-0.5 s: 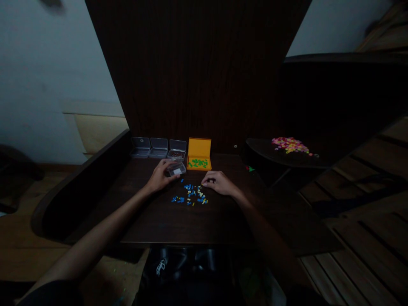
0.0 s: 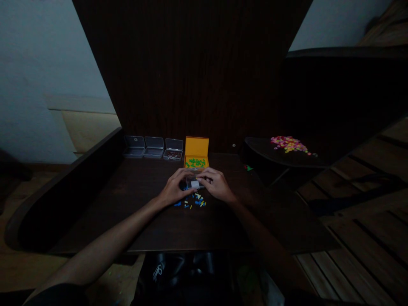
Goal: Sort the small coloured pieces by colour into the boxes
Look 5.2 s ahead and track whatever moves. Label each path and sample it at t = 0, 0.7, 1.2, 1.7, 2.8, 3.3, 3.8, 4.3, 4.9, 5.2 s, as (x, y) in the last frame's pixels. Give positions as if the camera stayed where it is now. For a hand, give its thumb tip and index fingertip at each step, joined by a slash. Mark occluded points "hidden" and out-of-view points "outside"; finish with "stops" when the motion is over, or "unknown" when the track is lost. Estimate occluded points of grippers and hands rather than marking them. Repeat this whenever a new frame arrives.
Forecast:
small clear plastic box with white label: (194, 180) (189, 177) (184, 174) (184, 175) (190, 181) stops
left hand: (196, 189)/(194, 177) (190, 186)/(188, 169) (186, 182)/(183, 166) (186, 183)/(185, 167) (191, 191)/(192, 172) stops
right hand: (197, 179)/(195, 179) (200, 178)/(197, 177) (203, 196)/(199, 195) (202, 196)/(199, 196) (200, 180)/(198, 182) (204, 207)/(202, 204) (208, 204)/(206, 202) (205, 202)/(202, 201) (204, 202)/(202, 199) (201, 200)/(202, 200)

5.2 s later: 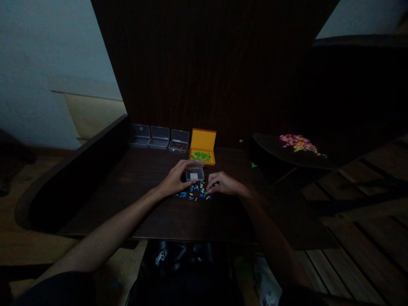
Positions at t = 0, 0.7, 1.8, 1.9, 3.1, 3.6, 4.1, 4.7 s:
small clear plastic box with white label: (194, 173) (197, 176) (187, 164) (186, 164) (184, 164) (183, 162) (183, 163) (185, 166)
left hand: (195, 182)/(196, 164) (197, 185)/(200, 167) (188, 173)/(187, 155) (188, 173)/(187, 155) (186, 172)/(186, 154) (184, 171)/(183, 153) (185, 171)/(184, 153) (187, 174)/(188, 156)
right hand: (206, 194)/(206, 193) (201, 175)/(201, 177) (199, 200)/(196, 201) (199, 200)/(196, 200) (192, 171)/(190, 172) (197, 187)/(190, 188) (196, 188)/(189, 189) (193, 169)/(191, 170)

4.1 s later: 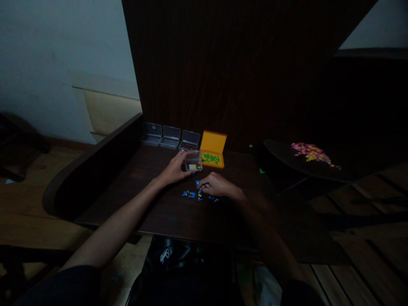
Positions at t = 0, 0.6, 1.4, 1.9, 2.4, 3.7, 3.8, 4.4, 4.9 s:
small clear plastic box with white label: (193, 163) (195, 166) (194, 165) (194, 164) (194, 165) (200, 170) (200, 170) (198, 167) (193, 162)
left hand: (195, 171)/(195, 154) (197, 175)/(199, 158) (195, 173)/(197, 156) (195, 173)/(197, 156) (195, 174)/(197, 157) (200, 179)/(203, 161) (200, 178)/(203, 161) (199, 176)/(197, 161) (193, 171)/(186, 155)
right hand: (204, 189)/(197, 190) (203, 170)/(201, 171) (190, 194)/(190, 192) (189, 193)/(189, 192) (196, 193)/(193, 194) (203, 168)/(202, 171) (204, 168)/(202, 172) (211, 162)/(208, 164) (218, 172)/(215, 174)

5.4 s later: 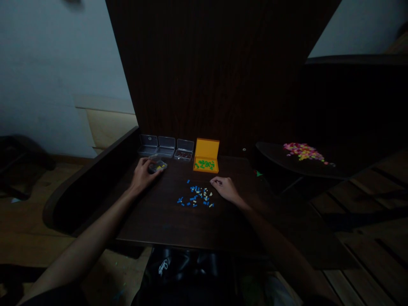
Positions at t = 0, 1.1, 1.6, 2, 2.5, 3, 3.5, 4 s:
small clear plastic box with white label: (157, 166) (137, 162) stops
larger clear hinged plastic box: (166, 147) (166, 147) (166, 147) (166, 147) (166, 149) (180, 150) (201, 169) (204, 171)
left hand: (161, 170)/(156, 165) (145, 165)/(137, 160) (149, 163)/(147, 156) (165, 160)/(167, 154) (164, 162)/(169, 161) (176, 165)/(186, 161) (192, 184)/(205, 181) (198, 181)/(198, 169)
right hand: (212, 182)/(210, 184) (212, 183)/(209, 185) (212, 184)/(209, 185) (211, 184)/(209, 185) (211, 184)/(209, 185) (212, 177)/(210, 178) (211, 176)/(208, 172) (214, 174)/(210, 171)

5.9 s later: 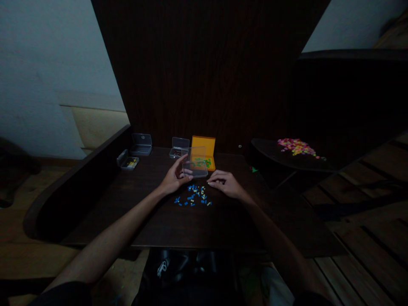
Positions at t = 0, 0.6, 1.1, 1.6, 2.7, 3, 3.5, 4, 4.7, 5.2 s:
larger clear hinged plastic box: (195, 165) (204, 175) (203, 173) (193, 164) (199, 170) (203, 175) (201, 173) (200, 171) (200, 172) (195, 166)
left hand: (194, 179)/(188, 155) (202, 189)/(200, 165) (201, 187)/(198, 163) (192, 176)/(186, 155) (198, 184)/(194, 161) (202, 188)/(199, 164) (199, 186)/(196, 163) (198, 184)/(195, 161) (199, 186)/(196, 162) (194, 178)/(189, 157)
right hand: (208, 183)/(206, 183) (208, 177)/(205, 173) (214, 172)/(210, 170) (205, 190)/(200, 186) (209, 176)/(208, 177) (209, 176)/(206, 177) (212, 179)/(203, 178) (210, 181)/(205, 180) (208, 180)/(206, 183) (201, 193)/(204, 192)

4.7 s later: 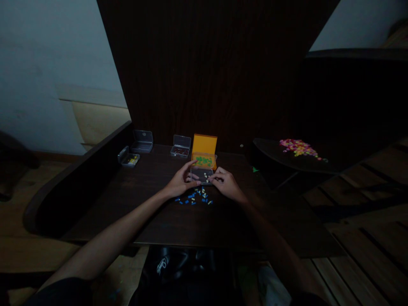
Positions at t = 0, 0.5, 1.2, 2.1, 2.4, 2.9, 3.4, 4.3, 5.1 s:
larger clear hinged plastic box: (202, 171) (196, 164) (197, 164) (196, 165) (196, 164) (196, 164) (196, 164) (197, 168) (197, 168)
left hand: (201, 184)/(198, 161) (196, 177)/(191, 155) (196, 177)/(191, 156) (195, 176)/(191, 156) (196, 176)/(191, 156) (196, 176)/(191, 156) (195, 176)/(190, 157) (199, 181)/(195, 160) (198, 181)/(195, 159)
right hand: (210, 178)/(208, 182) (202, 192)/(205, 191) (207, 189)/(205, 190) (208, 186)/(205, 182) (205, 188)/(200, 184) (204, 186)/(202, 186) (206, 182)/(205, 183) (198, 173)/(193, 168) (198, 173)/(193, 169)

